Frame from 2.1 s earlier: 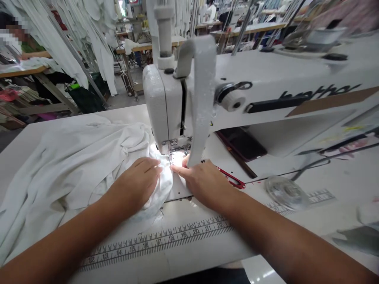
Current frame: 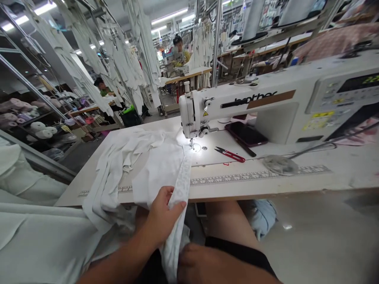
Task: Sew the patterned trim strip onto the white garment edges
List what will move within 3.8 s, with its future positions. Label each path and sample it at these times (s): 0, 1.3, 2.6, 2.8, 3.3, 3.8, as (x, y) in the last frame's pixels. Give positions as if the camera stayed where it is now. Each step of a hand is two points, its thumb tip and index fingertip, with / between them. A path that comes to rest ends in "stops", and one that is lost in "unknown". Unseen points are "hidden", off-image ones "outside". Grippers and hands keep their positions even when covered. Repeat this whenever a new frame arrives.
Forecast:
white garment with patterned trim: (145, 174) (153, 171) (159, 175) (157, 172) (156, 165) (155, 164)
left hand: (187, 200)/(179, 193) (192, 240)/(187, 218) (189, 156)/(190, 154) (190, 157)/(192, 154) (188, 150)/(191, 148) (203, 177)/(204, 165)
right hand: (184, 279)/outside (195, 233)/(184, 232) (218, 220)/(208, 228) (227, 223)/(218, 229) (218, 203)/(214, 211) (214, 206)/(211, 214)

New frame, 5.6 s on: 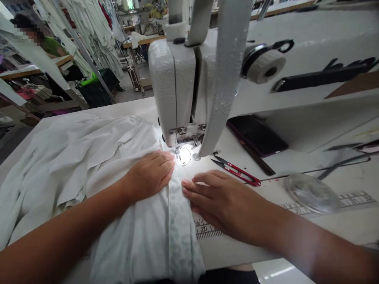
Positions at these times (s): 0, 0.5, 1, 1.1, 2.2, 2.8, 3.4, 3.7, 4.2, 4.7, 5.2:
white garment with patterned trim: (107, 181) (108, 185) (88, 209) (85, 210) (93, 239) (92, 235) (100, 215) (93, 214) (96, 192) (95, 191) (88, 166)
left hand: (172, 170)/(178, 166) (168, 151)/(164, 154) outside/(187, 260) outside/(188, 271) (135, 210)/(134, 182) (185, 197)/(183, 174) (178, 186)/(174, 164) (171, 166)/(171, 153) (189, 219)/(189, 221) (196, 255)/(191, 257) (183, 196)/(182, 202)

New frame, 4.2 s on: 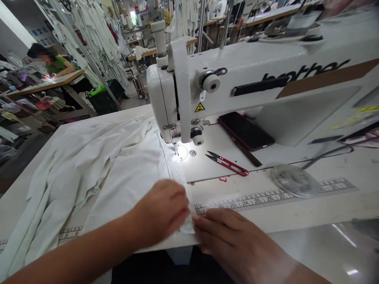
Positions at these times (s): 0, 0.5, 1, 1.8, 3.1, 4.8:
white garment with patterned trim: (110, 177) (108, 178) (103, 158) (97, 144) (98, 145) hidden
left hand: (183, 201)/(184, 203) (189, 229)/(186, 232) (179, 183)/(179, 189) (171, 155)/(173, 157) (171, 152)/(170, 156) unknown
right hand: (202, 243)/(191, 237) (202, 240)/(190, 228) (190, 190)/(187, 194) (187, 167)/(177, 164) (185, 167)/(178, 170) unknown

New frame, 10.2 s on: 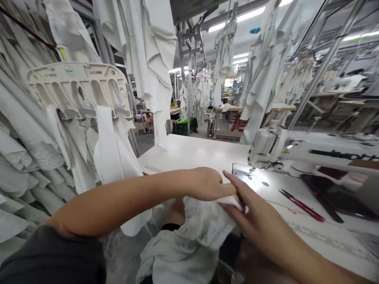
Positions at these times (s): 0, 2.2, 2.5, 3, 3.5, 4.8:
white garment with patterned trim: (189, 237) (220, 205) (224, 196) (221, 189) (228, 191) (229, 195)
left hand: (240, 190)/(224, 198) (225, 169)/(221, 165) (231, 174)/(225, 173) (244, 179)/(242, 181) (247, 184)/(245, 187) (251, 177)/(245, 180)
right hand: (223, 198)/(219, 172) (273, 220)/(271, 223) (243, 181)/(241, 178) (242, 191)/(243, 185) (244, 189)/(246, 183) (251, 187)/(253, 184)

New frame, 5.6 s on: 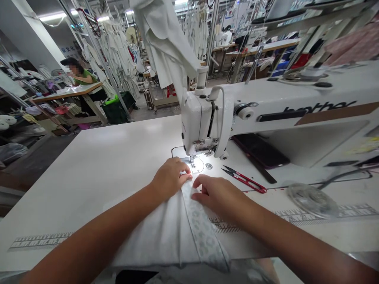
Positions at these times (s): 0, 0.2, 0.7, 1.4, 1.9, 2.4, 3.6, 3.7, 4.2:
white garment with patterned trim: (175, 233) (176, 232) (178, 231) (181, 224) (183, 222) (182, 223) (176, 227) (170, 234) outside
left hand: (190, 175)/(190, 178) (185, 182)/(190, 185) (190, 175)/(193, 177) (188, 172)/(190, 178) (189, 172)/(190, 179) (189, 174)/(194, 174) (174, 218)/(185, 202) (188, 243)/(196, 220) (153, 220)/(157, 199)
right hand: (195, 193)/(195, 191) (198, 203)/(195, 200) (199, 198)/(196, 184) (200, 192)/(196, 183) (200, 191)/(195, 181) (201, 191)/(195, 184) outside/(254, 274) (242, 265)/(228, 247) outside

